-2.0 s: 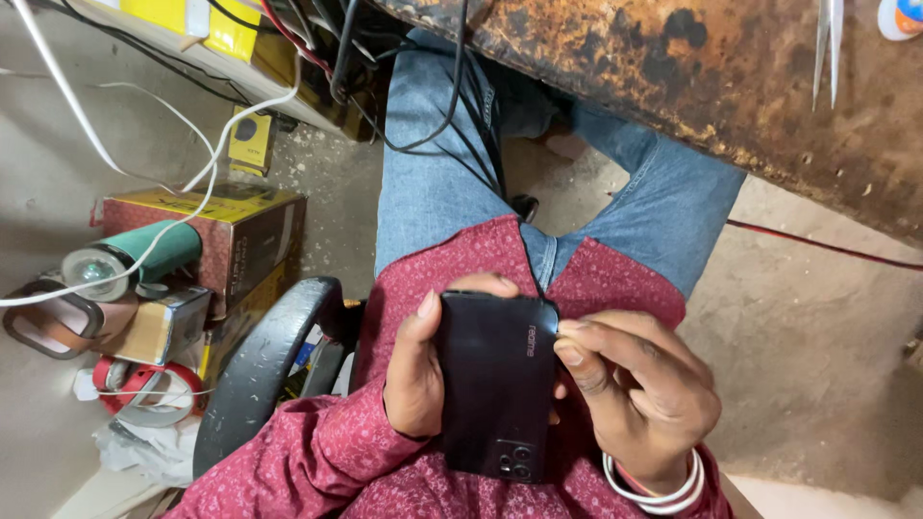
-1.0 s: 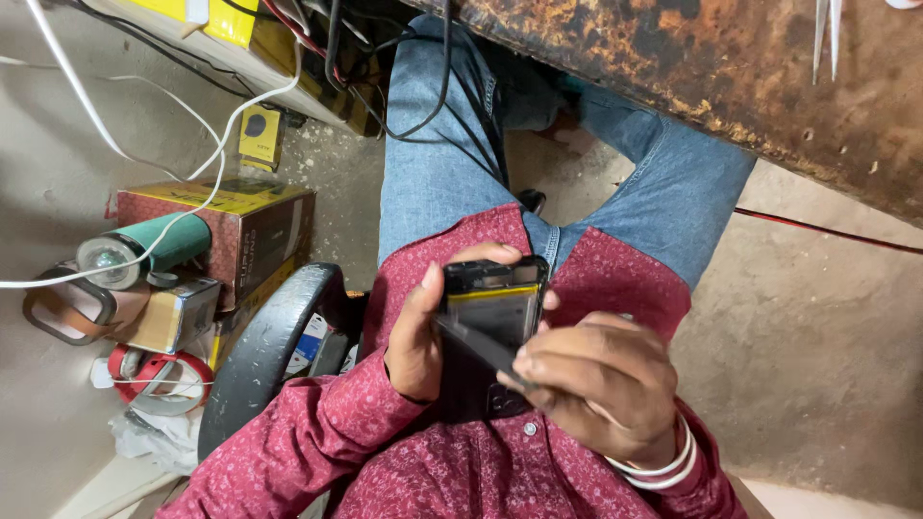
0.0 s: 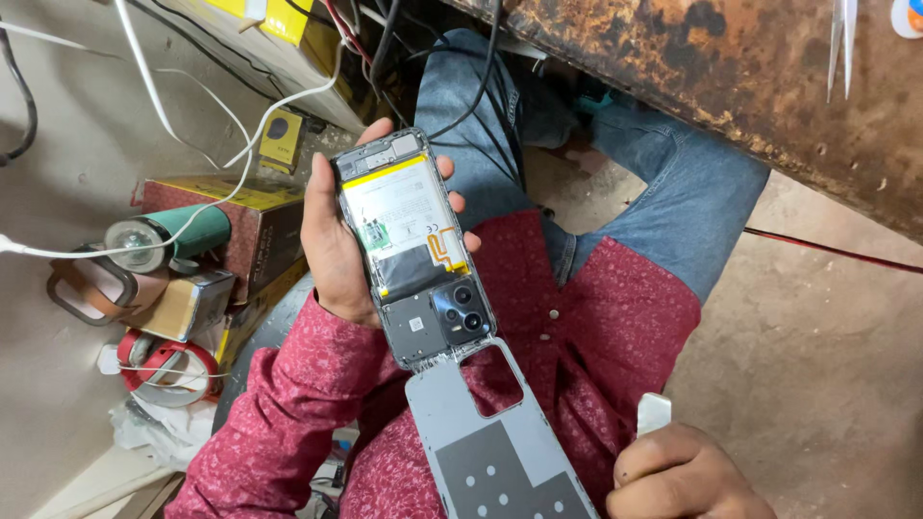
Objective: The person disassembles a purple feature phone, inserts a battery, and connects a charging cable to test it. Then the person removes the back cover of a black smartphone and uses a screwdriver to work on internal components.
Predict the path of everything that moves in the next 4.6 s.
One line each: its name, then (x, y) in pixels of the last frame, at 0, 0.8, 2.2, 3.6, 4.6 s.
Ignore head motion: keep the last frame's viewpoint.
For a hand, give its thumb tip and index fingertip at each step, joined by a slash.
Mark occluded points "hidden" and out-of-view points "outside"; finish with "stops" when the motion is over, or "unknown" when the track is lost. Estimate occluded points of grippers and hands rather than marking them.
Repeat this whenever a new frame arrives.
black smartphone: (412, 248) (370, 253) (441, 252) (636, 26) (695, 3)
smartphone back cover: (493, 450) outside outside outside outside
flat metal pry tool: (653, 415) (892, 115) outside stops
left hand: (311, 161)/(389, 124) (254, 153)/(345, 108) (398, 280)/(410, 223) (657, 152)/(599, 48) (642, 78)/outside
right hand: (643, 503)/(667, 513) (681, 130)/(743, 84) (678, 89)/(718, 28) (733, 112)/(806, 21) (878, 151)/(914, 162)

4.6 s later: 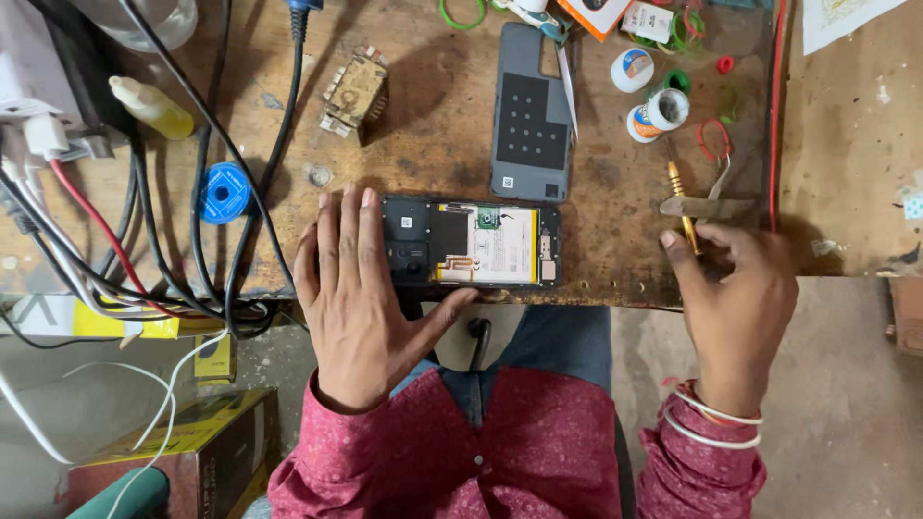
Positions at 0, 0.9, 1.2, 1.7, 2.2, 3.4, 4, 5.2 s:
black smartphone: (470, 242) (469, 276) (476, 286) (475, 285) (487, 285) (477, 274) (486, 270) (475, 269)
gold screwdriver: (684, 209) (707, 311) (717, 292) (735, 292) (710, 276) (614, 242) (620, 242) (624, 236)
left hand: (466, 288)/(359, 192) (482, 319)/(344, 219) (484, 326)/(350, 234) (482, 324)/(356, 237) (487, 328)/(471, 223) (467, 336)/(395, 182) (505, 326)/(475, 203) (455, 311)/(408, 205)
right hand: (672, 237)/(700, 234) (713, 303)/(784, 289) (664, 278)/(779, 281) (677, 277)/(806, 277) (650, 262)/(796, 231) (581, 255)/(662, 232) (605, 255)/(710, 235) (604, 248)/(696, 220)

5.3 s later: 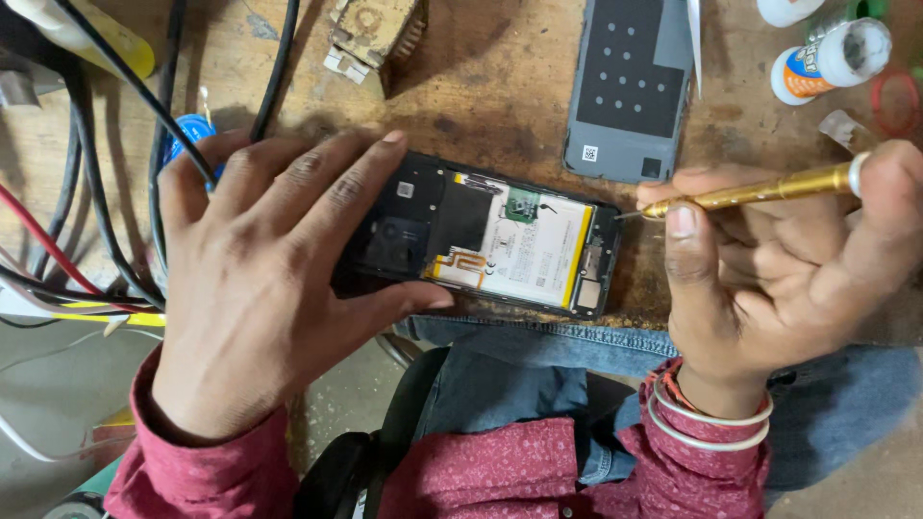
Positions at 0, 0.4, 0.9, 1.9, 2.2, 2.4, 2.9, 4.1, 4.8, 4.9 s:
black smartphone: (487, 234) (441, 224) (446, 216) (449, 218) (447, 222) (450, 223) (452, 223) (457, 221) stops
gold screwdriver: (747, 195) (688, 167) (696, 165) (721, 179) (712, 182) (706, 185) (706, 192) (757, 213) (735, 220) (737, 224)
left hand: (447, 300)/(385, 134) (406, 302)/(317, 97) (405, 291)/(282, 62) (410, 292)/(309, 65) (418, 293)/(316, 64) (414, 294)/(321, 67) (430, 290)/(335, 70) (429, 292)/(337, 78) (422, 290)/(336, 73) (420, 291)/(330, 77)
right hand: (688, 210)/(890, 175) (647, 196)/(811, 148) (666, 183)/(898, 113) (650, 204)/(894, 130) (660, 207)/(910, 143) (664, 202)/(906, 138) (667, 199)/(888, 137) (694, 219)/(868, 192) (704, 220)/(837, 198) (702, 218)/(831, 196)

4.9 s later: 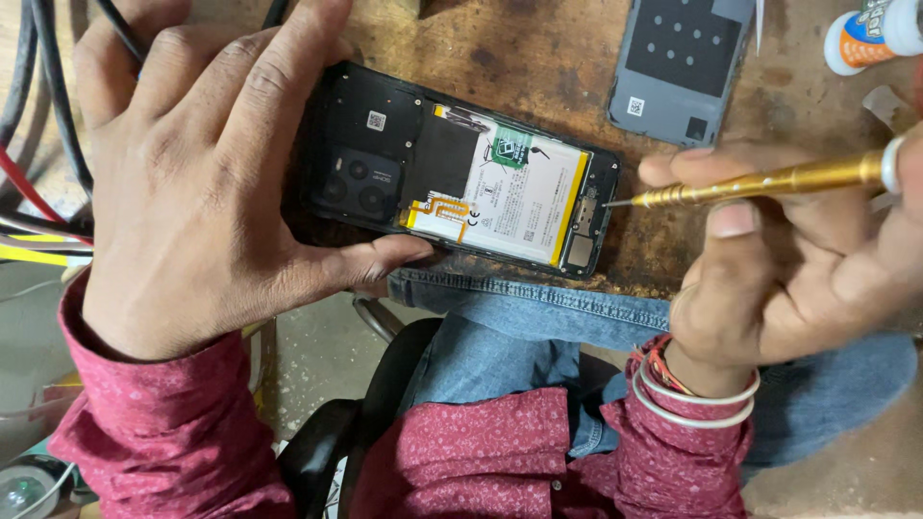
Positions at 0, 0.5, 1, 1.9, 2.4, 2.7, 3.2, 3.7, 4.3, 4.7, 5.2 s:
black smartphone: (461, 170) (461, 168) (461, 167) (470, 158) (467, 160) (467, 159) (467, 155) (464, 152) (465, 147) stops
gold screwdriver: (757, 185) (756, 192) (765, 184) (769, 202) (752, 217) (754, 219) (757, 208) (757, 206) (770, 203) (758, 227) (720, 249)
left hand: (417, 253)/outside (419, 249)/outside (416, 249)/(319, 1) (402, 240)/(317, 26) (410, 240)/(315, 30) (407, 239)/(312, 29) (382, 240)/(301, 42) (378, 238)/(301, 37) (377, 239)/(295, 44) (377, 236)/(298, 46) (375, 233)/(300, 50)
right hand: (721, 178)/(860, 153) (725, 183)/(825, 163) (724, 184)/(793, 164) (714, 200)/(749, 181) (719, 209)/(782, 190) (714, 208)/(793, 190) (717, 198)/(830, 184) (709, 198)/(857, 183) (699, 206)/(870, 188) (679, 241)/(896, 203) (653, 268)/(893, 256)

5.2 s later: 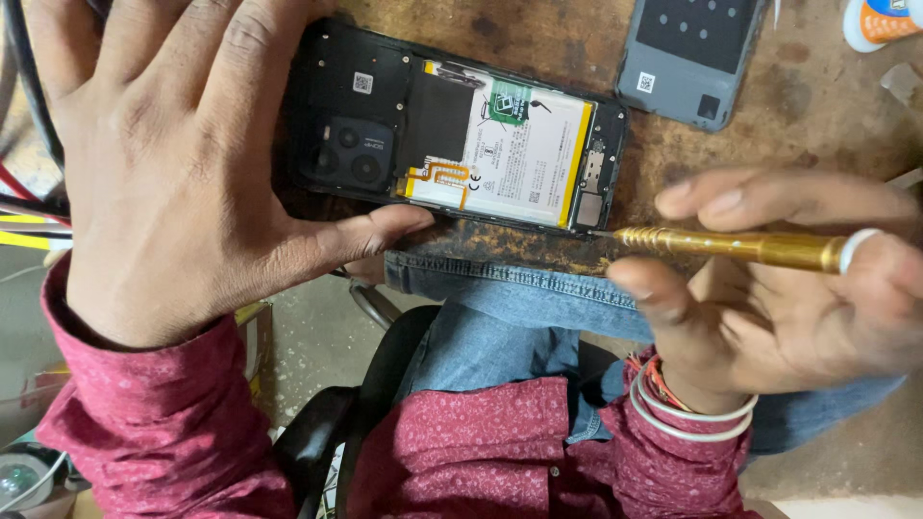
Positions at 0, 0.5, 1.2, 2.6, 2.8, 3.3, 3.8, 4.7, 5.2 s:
black smartphone: (460, 127) (454, 133) (443, 142) (426, 134) stops
purple feature phone: hidden hidden hidden hidden hidden hidden (329, 264) (403, 259) (237, 292)
white charging cable: hidden hidden outside outside outside outside (103, 498) (224, 468) (130, 515)
left hand: (359, 224)/(270, 17) (368, 227)/(273, 17) (371, 230)/(248, 5) (84, 255)/outside (114, 302)/outside (178, 333)/(73, 238) (230, 339)/(189, 283) (277, 316)/(265, 267) (86, 378)/(51, 319)
right hand: (654, 262)/(921, 258) (660, 270)/(862, 269) (663, 241)/(817, 245) unknown

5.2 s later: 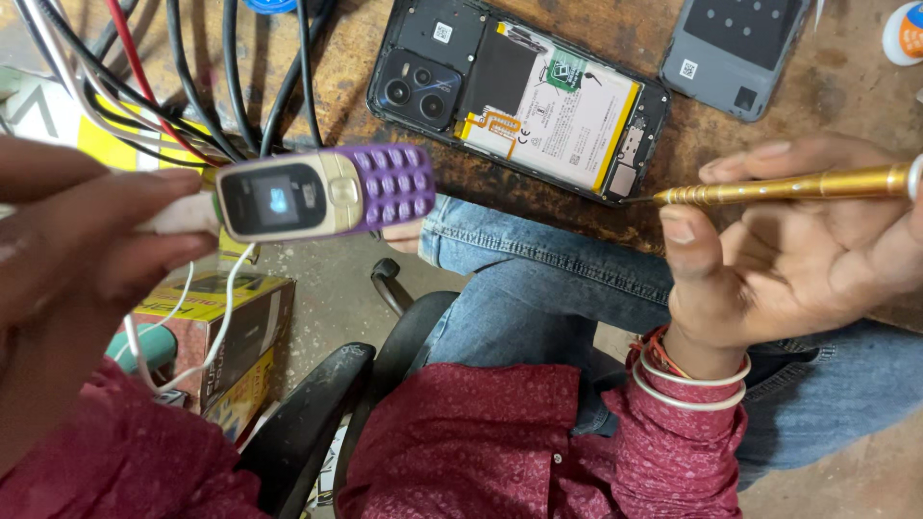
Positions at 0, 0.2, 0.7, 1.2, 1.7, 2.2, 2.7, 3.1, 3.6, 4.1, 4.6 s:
black smartphone: (518, 95) (518, 95) (518, 95) (518, 95) (518, 95) (518, 95) (518, 95) (518, 95) (502, 77) (494, 75) (492, 87)
purple feature phone: (326, 193) (331, 166) (384, 267) (384, 233) hidden hidden hidden hidden hidden hidden hidden
white charging cable: (195, 368) (192, 356) (215, 367) (211, 334) (198, 354) (135, 323) (127, 293) stops
left hand: (196, 232)/(189, 169) (187, 223)/(200, 164) (248, 319)/(264, 246) (270, 243)/(279, 192) (210, 204)/(195, 154) (204, 112)/(155, 61) (260, 88)/(207, 46) (512, 201)/(498, 153) (574, 213)/(575, 162) (568, 213)/(558, 165) (573, 232)/(554, 186)

